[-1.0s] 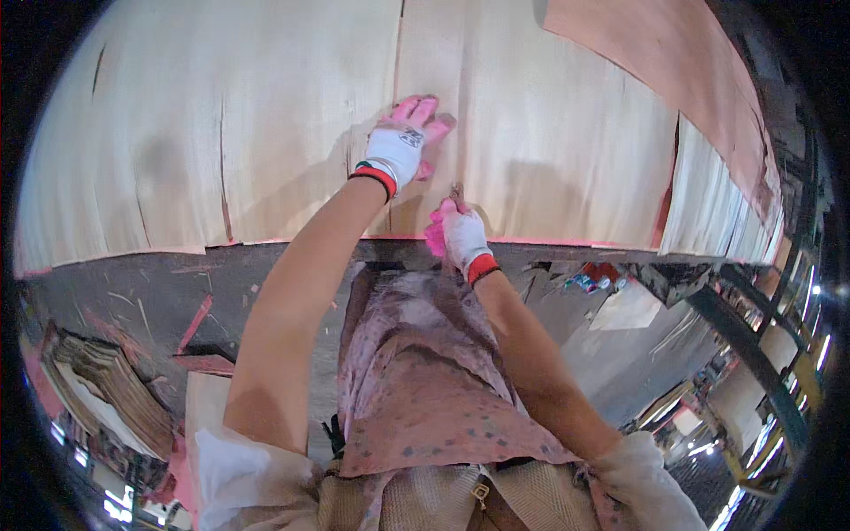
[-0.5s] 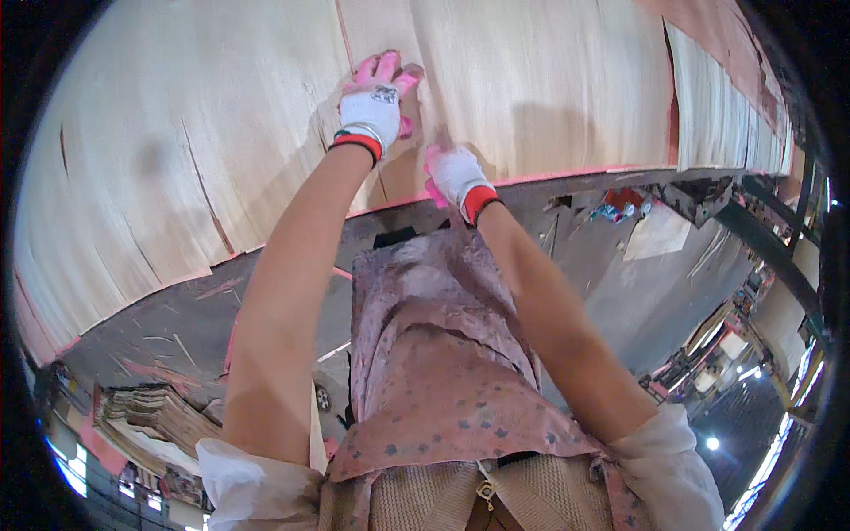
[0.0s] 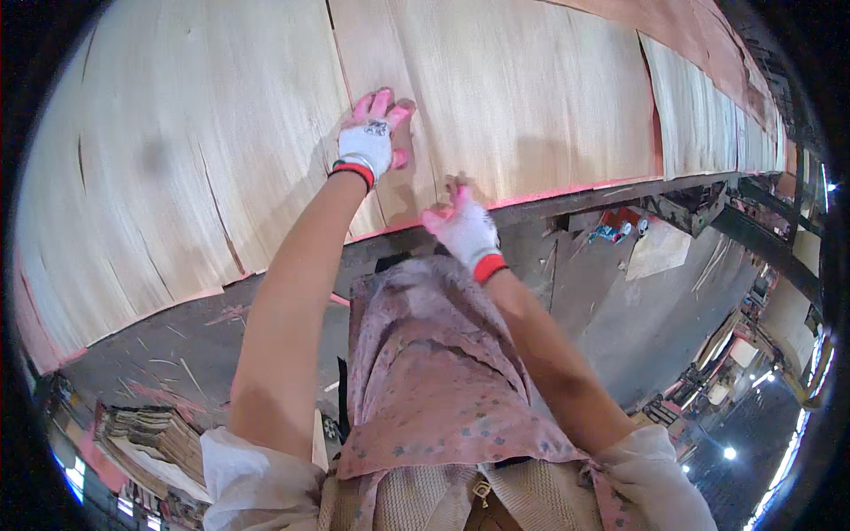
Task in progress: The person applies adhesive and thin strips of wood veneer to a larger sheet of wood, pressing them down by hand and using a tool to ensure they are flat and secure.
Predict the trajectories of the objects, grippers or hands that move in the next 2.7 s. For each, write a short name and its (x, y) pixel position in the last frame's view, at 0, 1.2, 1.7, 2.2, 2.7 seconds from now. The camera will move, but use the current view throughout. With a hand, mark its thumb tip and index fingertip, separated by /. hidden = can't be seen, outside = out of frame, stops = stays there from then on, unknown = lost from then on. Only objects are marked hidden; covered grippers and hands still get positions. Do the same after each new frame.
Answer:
small metal utility knife: (454, 194) (471, 154) (426, 187) (491, 162) (434, 192)
right hand: (435, 211)/(458, 191) (447, 169)/(453, 158) (415, 208)/(433, 187) (494, 123)/(490, 132) (423, 204)/(443, 186)

